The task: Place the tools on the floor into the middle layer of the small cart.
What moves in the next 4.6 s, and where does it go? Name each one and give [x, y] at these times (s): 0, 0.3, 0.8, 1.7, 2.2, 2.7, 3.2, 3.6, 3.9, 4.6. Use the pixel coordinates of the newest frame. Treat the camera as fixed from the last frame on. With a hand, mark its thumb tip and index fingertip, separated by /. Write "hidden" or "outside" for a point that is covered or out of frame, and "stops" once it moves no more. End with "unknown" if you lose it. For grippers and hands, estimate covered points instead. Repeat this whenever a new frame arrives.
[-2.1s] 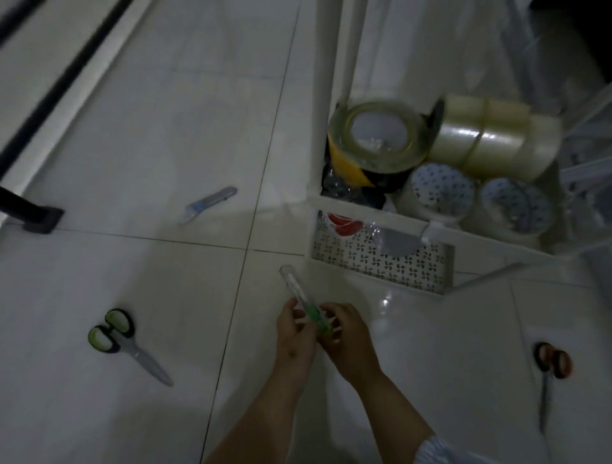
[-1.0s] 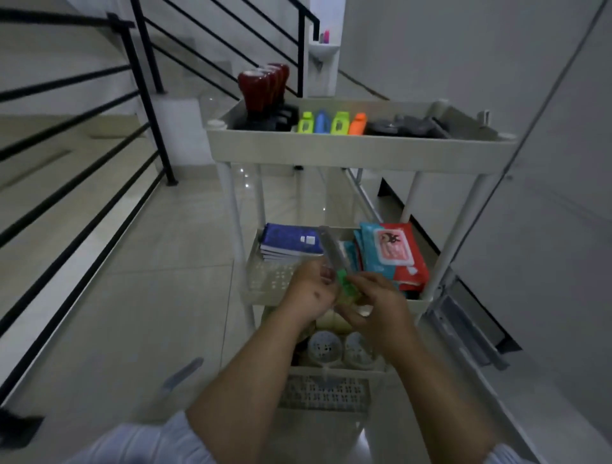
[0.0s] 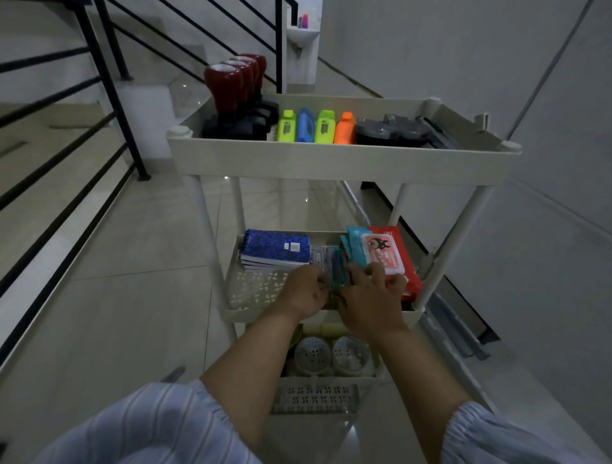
clear utility knife with blue slider: [172, 376] [172, 376] [172, 376] [172, 376] [168, 384] [165, 402] [149, 390] [188, 369] [264, 350] [326, 275]
left hand: [322, 283]/[325, 283] [312, 284]/[322, 275] [187, 385]/[202, 366] [141, 420]/[125, 409] [149, 408]/[146, 405] [157, 418]/[163, 410] [149, 411]/[133, 391] [192, 403]/[180, 362] [262, 380]/[255, 333] [319, 285]/[323, 272]
right hand: [339, 293]/[338, 286] [334, 296]/[325, 279] [235, 398]/[221, 379] [161, 417]/[161, 391] [160, 417]/[156, 390] [164, 420]/[159, 404] [147, 420]/[144, 394] [182, 433]/[187, 384] [250, 421]/[267, 361] [312, 302]/[312, 280]

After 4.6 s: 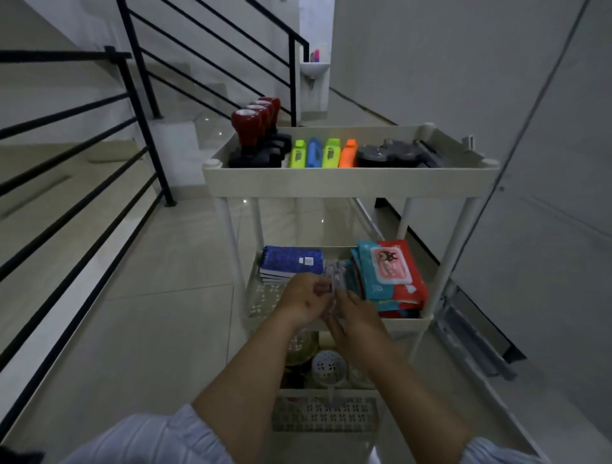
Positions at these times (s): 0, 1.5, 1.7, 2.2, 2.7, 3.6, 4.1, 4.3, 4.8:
orange and black scissors: outside outside outside outside outside [457, 442] [370, 392] [335, 341] [306, 288]
left hand: [331, 294]/[334, 282] [391, 401]/[397, 384] [435, 445]/[439, 424] outside/[454, 453] outside/[467, 458] [454, 445]/[455, 427] [375, 385]/[383, 393] [341, 331]/[349, 346] [286, 291]/[287, 280]
right hand: [324, 309]/[324, 290] [426, 426]/[424, 394] [467, 462]/[466, 431] outside/[483, 463] outside [459, 453]/[453, 455] [386, 422]/[386, 386] [351, 360]/[348, 327] [314, 293]/[313, 282]

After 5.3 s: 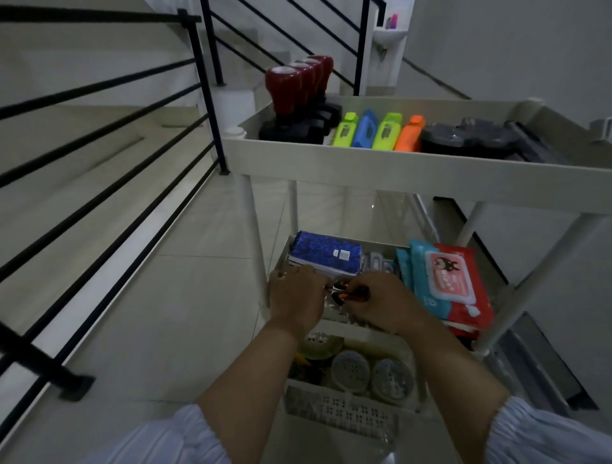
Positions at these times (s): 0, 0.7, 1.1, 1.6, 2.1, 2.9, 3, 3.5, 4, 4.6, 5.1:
orange and black scissors: [337, 291] [335, 289] [339, 295] [341, 309] [343, 304] stops
green and black scissors: outside outside outside outside outside outside outside outside outside [134, 459] [219, 380]
left hand: [322, 282]/[332, 278] [315, 292]/[325, 284] [320, 300]/[343, 283] [325, 296]/[340, 292] [278, 360]/[296, 343] outside outside outside outside outside/[126, 444] [202, 397]/[214, 358]
right hand: [339, 304]/[345, 297] [350, 313]/[351, 281] [357, 318]/[351, 274] [356, 301]/[353, 295] [303, 351]/[299, 327] outside outside outside outside outside [225, 400]/[222, 368]

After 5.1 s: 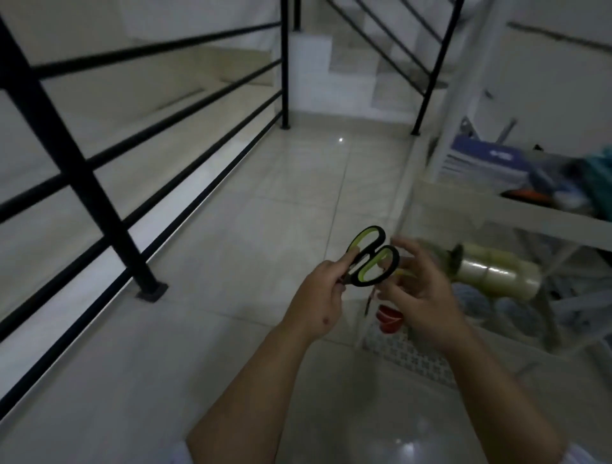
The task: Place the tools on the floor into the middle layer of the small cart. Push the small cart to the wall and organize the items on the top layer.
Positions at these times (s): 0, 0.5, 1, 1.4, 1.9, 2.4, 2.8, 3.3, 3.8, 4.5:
green and black scissors: [352, 269] outside [549, 171] [528, 189] [531, 191] [520, 196] stops
white tiered cart: [502, 225] [502, 225] [502, 225] [502, 225] [502, 225] [502, 225] [504, 210] [498, 213] [506, 218] [508, 210]
left hand: [337, 279]/[354, 241] [559, 209]/outside [527, 166]/[568, 148] [512, 183]/[545, 171] [523, 176]/[530, 176] [455, 186]/[434, 146] [447, 184]/[438, 177] [442, 179]/[434, 175] [443, 182]/[434, 174] [442, 166]/[436, 163]
right hand: [377, 277]/[381, 240] outside [596, 184]/[606, 147] [577, 194]/[581, 162] outside outside outside outside outside outside

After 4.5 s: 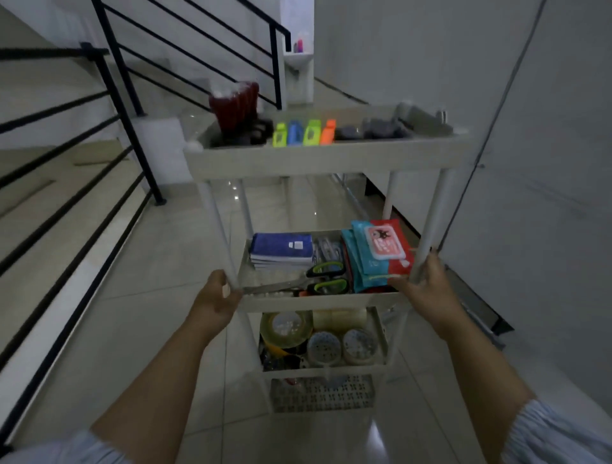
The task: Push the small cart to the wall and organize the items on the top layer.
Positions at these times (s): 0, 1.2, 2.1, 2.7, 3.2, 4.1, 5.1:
white tiered cart: [323, 268] [319, 148] [382, 137] [420, 143] [421, 150] [425, 137] [424, 148]
left hand: [239, 283]/[237, 279] [228, 145]/[226, 142] [318, 120]/[328, 116] [356, 125]/[366, 120] [344, 139]/[355, 129] [348, 133]/[366, 125] [380, 131]/[408, 100]
right hand: [387, 276]/[402, 255] [428, 123]/[456, 121] [480, 150]/[543, 145] [572, 144]/outside [551, 167]/[552, 160] [530, 123]/[537, 186] [478, 159]/outside

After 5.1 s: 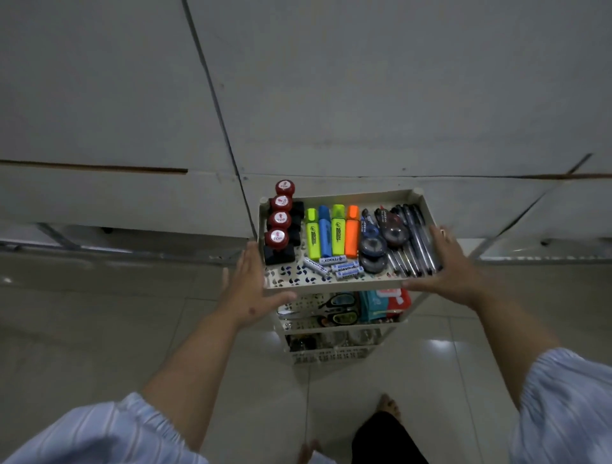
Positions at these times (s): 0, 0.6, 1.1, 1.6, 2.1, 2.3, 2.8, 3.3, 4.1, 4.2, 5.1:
white tiered cart: [342, 282] [339, 283] [338, 266] [337, 272] [342, 276] [344, 275] [352, 276] [367, 255] [380, 232] [380, 229] [422, 246]
left hand: [298, 290]/[258, 238] [304, 303]/[265, 237] [300, 281]/[267, 221] [299, 289]/[262, 225] [296, 294]/[273, 218] [292, 287]/[275, 209] [299, 285]/[278, 211] [325, 255]/[293, 202] [342, 233]/[311, 184] [342, 231]/[312, 181] [387, 257]/[345, 204]
right hand: [396, 286]/[425, 221] [396, 297]/[433, 231] [389, 277]/[429, 215] [390, 286]/[429, 223] [393, 297]/[429, 244] [390, 297]/[431, 246] [397, 295]/[434, 242] [421, 268]/[448, 212] [435, 246]/[460, 189] [433, 243]/[457, 186] [474, 263]/[492, 204]

